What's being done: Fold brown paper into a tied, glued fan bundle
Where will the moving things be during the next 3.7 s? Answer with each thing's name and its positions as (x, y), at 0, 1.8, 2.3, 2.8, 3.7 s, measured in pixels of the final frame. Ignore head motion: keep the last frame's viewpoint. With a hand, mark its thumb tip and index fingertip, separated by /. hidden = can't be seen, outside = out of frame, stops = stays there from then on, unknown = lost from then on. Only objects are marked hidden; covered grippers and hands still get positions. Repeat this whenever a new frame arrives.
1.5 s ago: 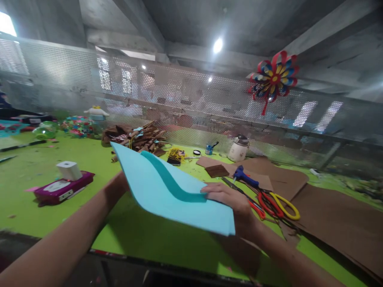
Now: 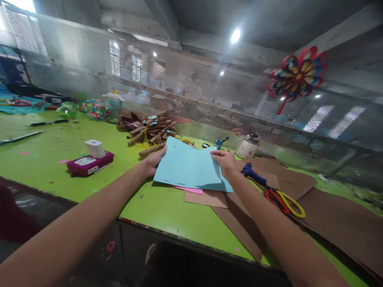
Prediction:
stack of light blue paper sheets: (191, 167) (204, 153) (207, 154) (200, 167) (201, 166)
pink paper square: (191, 191) (176, 192) (189, 202) (192, 205) (208, 211)
small tan paper sheet: (206, 199) (206, 199) (206, 199) (206, 199) (196, 215)
left hand: (173, 150)/(179, 155) (177, 153)/(179, 149) (179, 154)/(180, 150) (178, 163)/(179, 160) (178, 163)/(179, 160)
right hand: (211, 157)/(211, 154) (177, 194)/(179, 180) (206, 242)/(197, 212) (215, 250)/(207, 232) (229, 234)/(221, 234)

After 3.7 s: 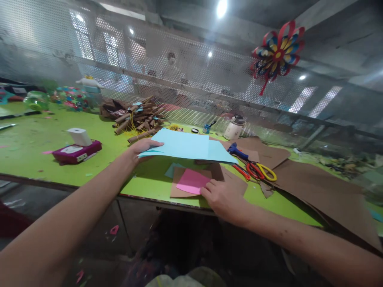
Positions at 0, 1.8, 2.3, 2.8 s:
stack of light blue paper sheets: (187, 147) (179, 141) (180, 135) (198, 159)
pink paper square: (193, 182) hidden (158, 128) (181, 153)
small tan paper sheet: (184, 187) hidden hidden (169, 149)
small light blue paper scraps: (174, 170) (174, 170) (174, 170) (231, 197)
right hand: (211, 197)/(206, 197) (213, 158)/(209, 155) (215, 156)/(213, 156) (261, 204)/(248, 204)

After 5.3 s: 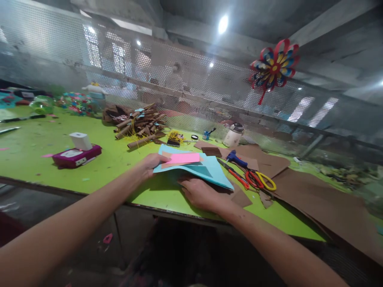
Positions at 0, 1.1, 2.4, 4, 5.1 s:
stack of light blue paper sheets: (197, 168) (200, 176) (199, 177) (188, 191) (188, 173)
pink paper square: (183, 159) (181, 168) (192, 178) (191, 163) (101, 177)
small tan paper sheet: (169, 159) (173, 174) (171, 170) (185, 177) (100, 198)
left hand: (173, 162)/(177, 158) (171, 168)/(172, 161) (195, 181)/(199, 173) (183, 161)/(180, 162) (95, 188)/(84, 187)
right hand: (182, 190)/(177, 185) (198, 204)/(190, 195) (228, 199)/(224, 196) (198, 164)/(201, 165) (194, 191)/(189, 189)

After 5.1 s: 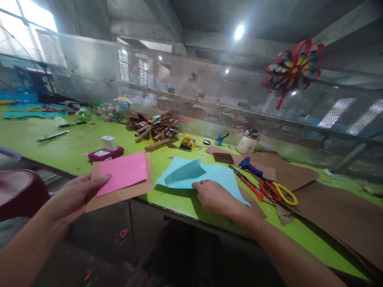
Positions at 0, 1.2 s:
stack of light blue paper sheets: (197, 176) (207, 176)
pink paper square: (123, 172) (176, 176)
small tan paper sheet: (121, 190) (173, 184)
right hand: (202, 194)/(197, 192) (211, 189)/(199, 179)

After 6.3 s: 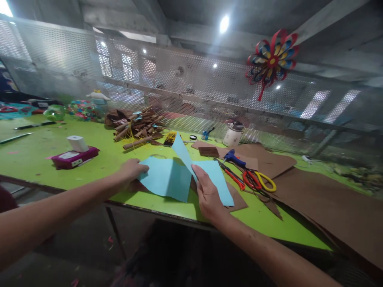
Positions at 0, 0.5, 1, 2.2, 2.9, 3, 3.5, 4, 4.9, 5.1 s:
stack of light blue paper sheets: (200, 175) (199, 168) (204, 161) (180, 179) (180, 181) (180, 182) (183, 182) (184, 183) (184, 189) (184, 189)
right hand: (199, 183)/(193, 166) (200, 179)/(197, 165) (206, 174)/(205, 164) (175, 201)/(170, 189) (221, 179)/(218, 174) (234, 183)/(233, 177) (230, 188)/(227, 180) (229, 193)/(227, 182) (198, 187)/(195, 179) (203, 170)/(201, 168)

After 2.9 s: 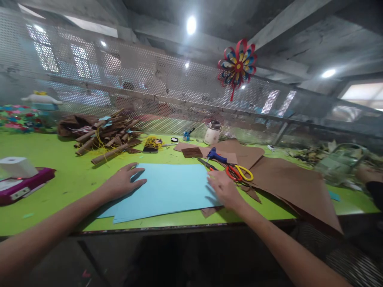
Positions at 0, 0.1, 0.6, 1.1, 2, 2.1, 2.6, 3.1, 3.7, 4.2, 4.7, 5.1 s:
stack of light blue paper sheets: (168, 190) (167, 190) (171, 190) (172, 191) (172, 197) stops
pleated brown paper: (191, 152) (191, 152) (191, 152) (191, 152) (191, 152) (191, 152) (188, 153) (187, 152) (184, 152) (180, 174) (177, 170) (177, 172)
left hand: (145, 180)/(143, 170) (145, 179)/(143, 169) (148, 179)/(144, 169) (147, 180)/(144, 167) (177, 187)/(177, 184) (181, 187)/(179, 187) (179, 186)/(177, 188) (179, 185)/(177, 186) (174, 172)/(173, 167) (177, 173)/(180, 162) (176, 169)/(177, 161) (176, 171)/(176, 162)
right hand: (209, 180)/(205, 176) (221, 181)/(219, 176) (218, 187)/(214, 179) (218, 192)/(215, 182) (187, 193)/(184, 184) (190, 175)/(188, 172) (195, 157)/(189, 149) unknown

